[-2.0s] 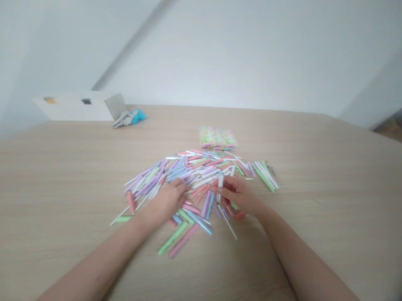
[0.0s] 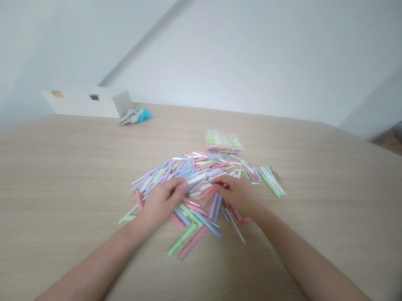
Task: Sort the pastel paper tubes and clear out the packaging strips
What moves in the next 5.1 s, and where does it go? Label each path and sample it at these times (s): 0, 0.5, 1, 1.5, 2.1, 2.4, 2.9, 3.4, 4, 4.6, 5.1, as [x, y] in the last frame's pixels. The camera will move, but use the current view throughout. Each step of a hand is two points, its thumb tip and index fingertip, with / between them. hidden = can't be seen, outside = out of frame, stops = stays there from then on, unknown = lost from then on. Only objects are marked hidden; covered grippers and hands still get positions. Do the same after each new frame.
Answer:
white tube: [196, 181] [186, 175] [187, 176] [185, 174] [185, 176] [189, 182] [200, 202] stops
left hand: [185, 185]/[188, 188] [175, 179]/[179, 182] [177, 180]/[180, 183] [175, 178]/[178, 182] [175, 179]/[178, 183] [179, 185]/[182, 189] [190, 202]/[192, 208] stops
right hand: [215, 185]/[212, 186] [204, 182]/[203, 185] [202, 182]/[202, 185] [205, 183]/[201, 183] [213, 184]/[207, 187] [228, 168]/[224, 169] [237, 167]/[228, 166] [231, 176]/[219, 176] [228, 171]/[223, 173] [222, 174]/[222, 176] [239, 163]/[235, 163]

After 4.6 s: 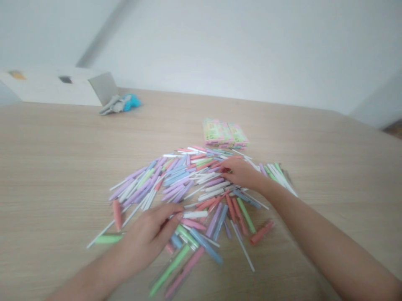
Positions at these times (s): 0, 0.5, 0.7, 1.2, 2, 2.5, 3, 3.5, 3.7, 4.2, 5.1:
right hand: [223, 173]/[223, 176] [244, 160]/[238, 160] [240, 168]/[236, 171] [242, 168]/[236, 170] [235, 169]/[233, 170] [234, 168]/[236, 171] [259, 153]/[263, 153] [247, 156]/[244, 162] [237, 164]/[232, 163] [250, 176]/[243, 175] [258, 186]/[256, 187]

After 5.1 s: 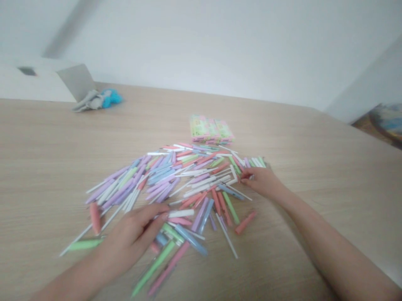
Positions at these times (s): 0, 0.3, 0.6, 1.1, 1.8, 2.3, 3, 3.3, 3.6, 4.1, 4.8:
white tube: [181, 213] [181, 212] [183, 215] [179, 252] [173, 229] [174, 233] [174, 238] [174, 248] [173, 252] [175, 253] [177, 251]
short thin white piece: hidden hidden [208, 197] [198, 280] hidden hidden [222, 253] [216, 247] [208, 208] [182, 217] [183, 218]
left hand: [167, 218]/[174, 215] [167, 217]/[172, 216] [171, 213]/[171, 225] [174, 224]/[182, 217] [163, 204]/[164, 212] [165, 209]/[166, 217] [170, 212]/[170, 219] [172, 219]/[179, 218] [172, 220]/[179, 223] stops
right hand: [243, 179]/[241, 181] [241, 176]/[243, 180] [209, 197]/[209, 199] [178, 222]/[176, 217] outside/[215, 295] [203, 243]/[202, 242] [232, 254]/[219, 254] [225, 244]/[223, 247] [208, 217]/[208, 218] [188, 222]/[183, 219] [188, 224]/[184, 220]

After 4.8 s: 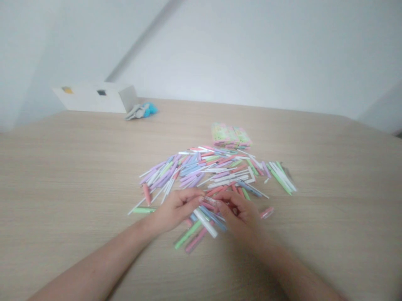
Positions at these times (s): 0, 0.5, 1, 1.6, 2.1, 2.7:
white tube: [206, 223] [206, 225] [208, 230] [208, 226] [204, 195] [204, 195]
short thin white piece: [210, 200] [210, 200] [212, 203] [211, 201] [226, 195] [221, 198]
left hand: [203, 200]/[208, 204] [204, 201]/[209, 206] [207, 204]/[212, 211] [206, 201]/[208, 213] [192, 184]/[196, 191] [193, 185]/[196, 193]
right hand: [216, 204]/[211, 201] [216, 203]/[212, 203] [218, 204]/[209, 207] [215, 206]/[207, 205] [231, 195]/[224, 197] [225, 199]/[217, 202]

